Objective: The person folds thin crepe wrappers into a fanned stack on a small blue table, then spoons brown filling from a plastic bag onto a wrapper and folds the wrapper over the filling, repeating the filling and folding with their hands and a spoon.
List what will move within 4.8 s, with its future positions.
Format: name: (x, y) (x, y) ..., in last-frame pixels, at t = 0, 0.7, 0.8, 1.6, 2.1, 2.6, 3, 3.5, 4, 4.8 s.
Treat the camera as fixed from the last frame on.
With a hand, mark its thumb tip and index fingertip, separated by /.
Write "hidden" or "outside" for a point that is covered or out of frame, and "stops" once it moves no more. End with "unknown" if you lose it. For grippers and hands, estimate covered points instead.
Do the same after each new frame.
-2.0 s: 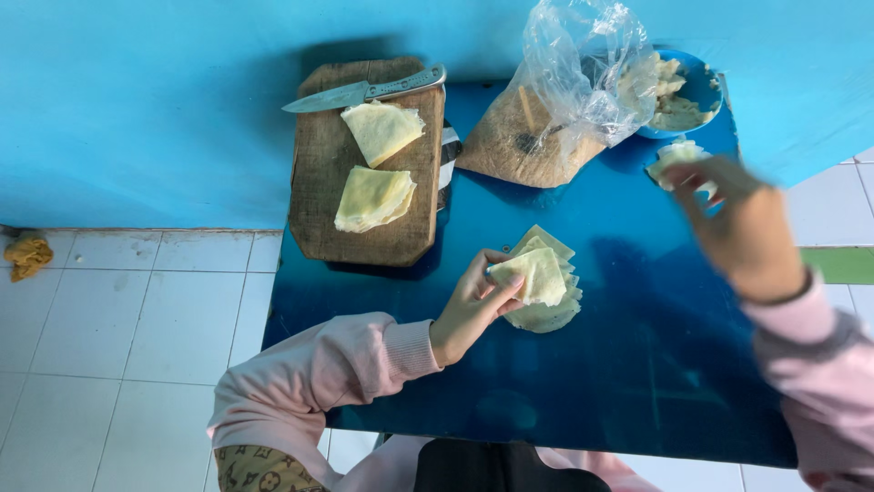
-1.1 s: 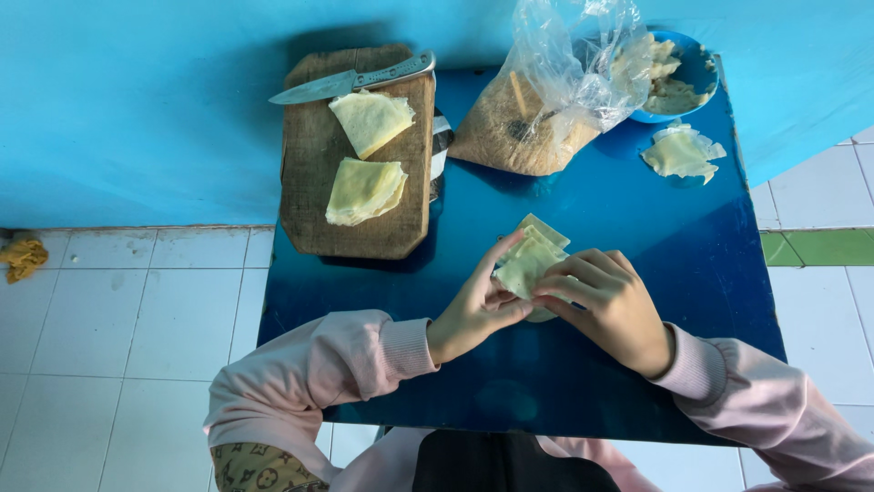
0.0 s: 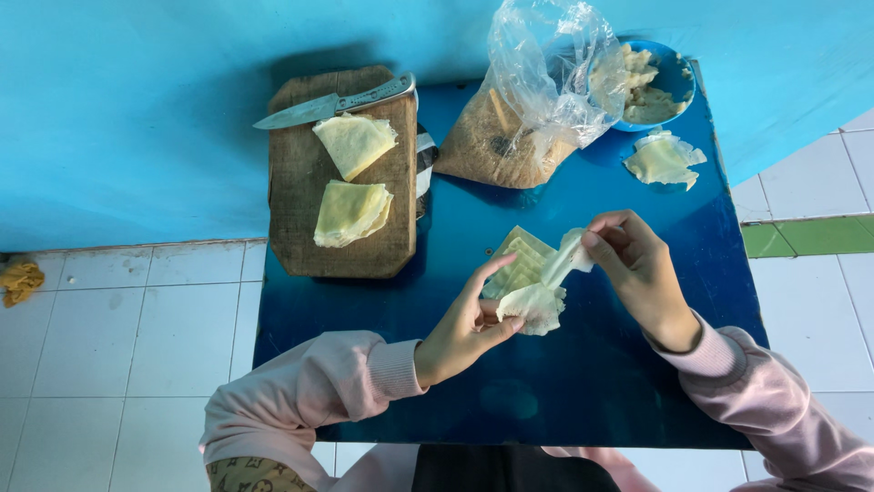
thin pale crepe wrapper: (564, 260) (582, 287) (570, 309) (527, 299) (511, 310) (513, 309) (515, 312) (536, 354) stops
thin pale crepe wrapper: (529, 307) (528, 332) (500, 320) (474, 299) (473, 325) (480, 321) (486, 320) (477, 333) (532, 440) (561, 460)
left hand: (519, 326)/(512, 257) (522, 343)/(536, 347) (497, 333)/(510, 347) (492, 324)/(487, 318) (468, 327)/(455, 326) (477, 321)/(463, 319) (491, 346)/(482, 320) (474, 353)/(480, 301) (524, 457)/(533, 403) (532, 463)/(520, 465)
right hand: (591, 241)/(591, 232) (599, 292)/(595, 283) (579, 314)/(573, 303) (546, 313)/(540, 303) (517, 324)/(510, 313) (525, 320)/(515, 309) (531, 334)/(521, 317) (532, 344)/(521, 327) (551, 448)/(542, 427) outside

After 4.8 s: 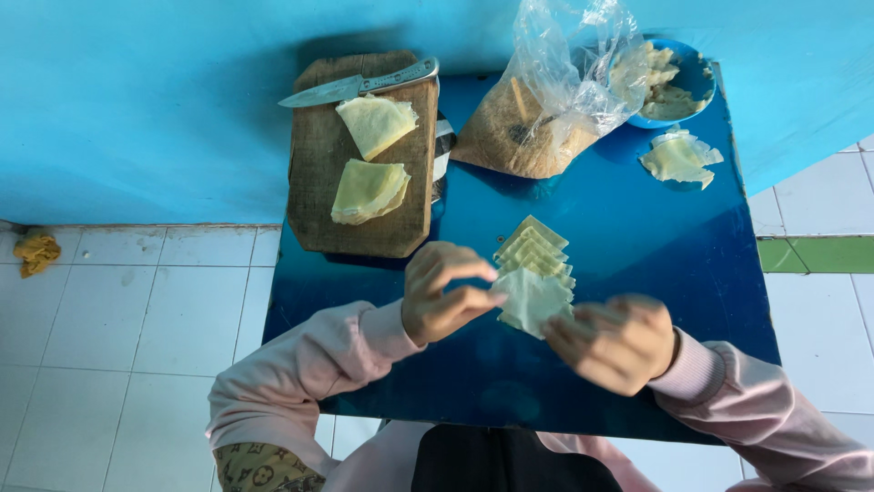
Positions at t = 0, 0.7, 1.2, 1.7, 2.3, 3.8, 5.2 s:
thin pale crepe wrapper: (531, 301) (528, 278) (539, 265) (535, 298) (542, 297) (556, 286) (556, 286)
left hand: (505, 300)/(494, 297) (496, 290)/(489, 282) (515, 267)/(512, 268) (512, 277)/(496, 286) (529, 275)/(518, 280) (544, 239)/(552, 223) (557, 234)/(568, 211)
right hand: (563, 331)/(560, 327) (542, 274)/(536, 255) (572, 253)/(565, 235) (544, 268)/(551, 259) (568, 267)/(570, 260) (679, 72)/(673, 43) (687, 49)/(680, 31)

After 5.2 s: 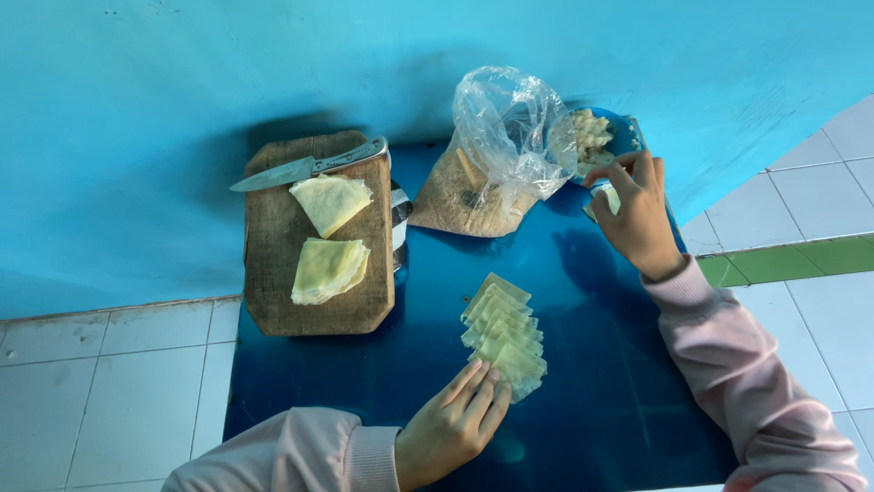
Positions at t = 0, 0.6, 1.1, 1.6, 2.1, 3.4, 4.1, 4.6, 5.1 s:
left hand: (493, 409)/(502, 381) (471, 460)/(479, 423) (489, 426)/(497, 391) (485, 447)/(495, 409) (494, 478)/(505, 444) (477, 464)/(482, 426) (474, 435)/(478, 404) (457, 443)/(459, 415) (465, 452)/(471, 414)
right hand: (600, 196)/(589, 180) (528, 375)/(476, 388) (541, 353)/(503, 352) (563, 334)/(526, 325) (572, 244)/(580, 205) (532, 347)/(490, 360) (532, 333)/(496, 343) (505, 348)/(460, 351) (551, 316)/(508, 314)

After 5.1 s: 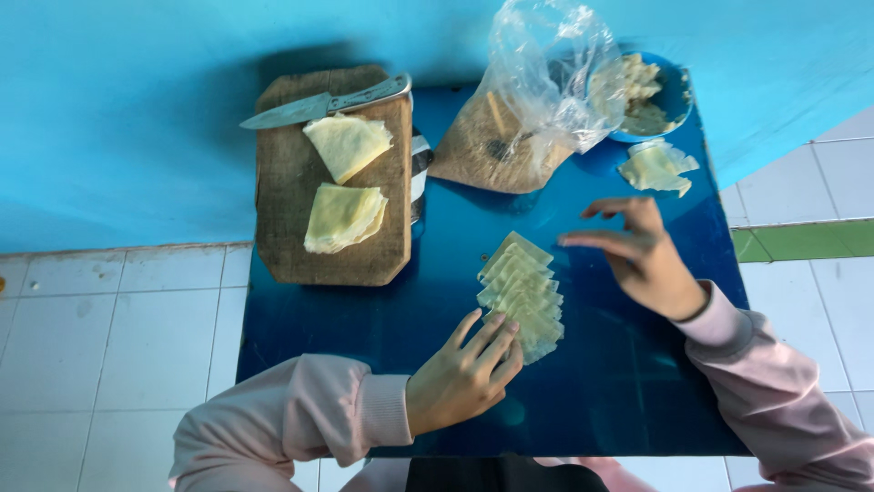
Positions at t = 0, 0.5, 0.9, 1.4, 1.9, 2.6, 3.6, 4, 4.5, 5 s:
left hand: (502, 389)/(512, 348) (535, 368)/(543, 340) (533, 378)/(539, 354) (526, 396)/(528, 373) (499, 396)/(515, 351) (500, 383)/(521, 341) (494, 373)/(516, 336) (489, 390)/(511, 350) (492, 388)/(514, 351) (503, 384)/(527, 346)
right hand: (614, 246)/(567, 238) (640, 133)/(648, 98) (633, 145)/(648, 121) (647, 154)/(646, 120) (565, 324)/(529, 314) (550, 296)/(507, 290) (539, 260)/(497, 244) (528, 262)/(501, 257) (522, 264)/(504, 257) (530, 239)/(509, 229)

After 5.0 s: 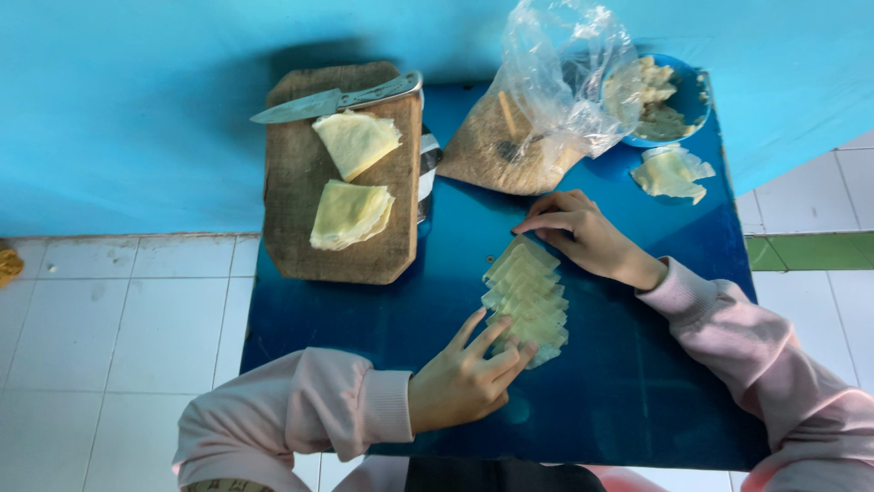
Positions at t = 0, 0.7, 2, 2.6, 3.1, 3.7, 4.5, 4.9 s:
left hand: (506, 385)/(532, 348) (547, 385)/(576, 348) (517, 390)/(528, 355) (507, 383)/(522, 352) (500, 380)/(514, 349) (493, 385)/(504, 352) (487, 405)/(500, 371) (479, 396)/(491, 359)
right hand: (538, 240)/(516, 229) (650, 158)/(673, 104) (562, 297)/(546, 250) (535, 277)/(508, 236) (574, 279)/(522, 292) (528, 340)/(498, 305) (536, 352)/(500, 312) (526, 359)/(486, 324)

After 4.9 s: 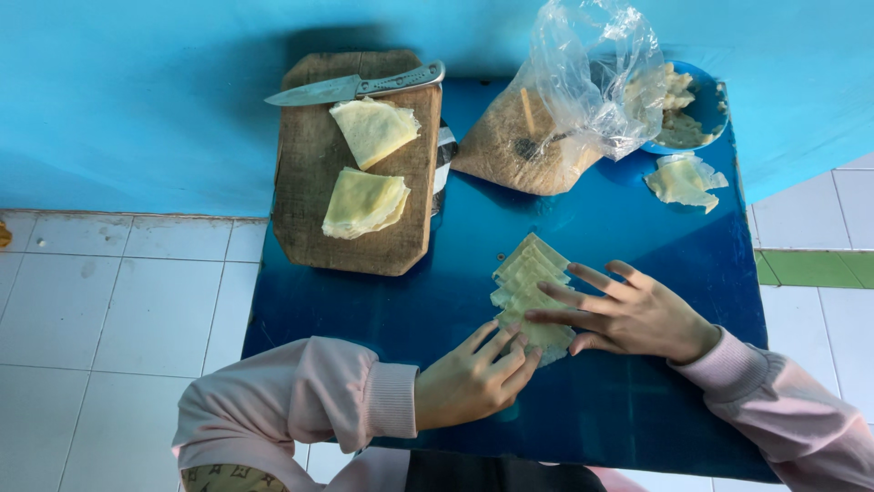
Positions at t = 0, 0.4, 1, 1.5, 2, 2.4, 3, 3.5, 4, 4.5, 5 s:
clear plastic bag of brown filling: (559, 107) (559, 107) (559, 107) (559, 107) (559, 107) (559, 107) (559, 107) (559, 107) (559, 107) (559, 107) (436, 165)
left hand: (516, 392)/(532, 354) (513, 399)/(528, 364) (513, 410)/(527, 376) (498, 421)/(512, 386) (476, 445)/(491, 409) (484, 444)/(498, 411) (481, 458)/(497, 423) (477, 460)/(491, 427) (474, 459)/(488, 426) (472, 439)/(488, 407) (442, 433)/(455, 401)
right hand: (569, 356)/(530, 317) (559, 325)/(521, 289) (554, 286)/(523, 250) (599, 260)/(569, 240) (786, 159)/(684, 148) (769, 174)/(694, 153) (761, 194)/(702, 184) (711, 214)/(692, 155) (735, 220)/(679, 174) (656, 167)/(656, 163) (441, 235)/(426, 212)

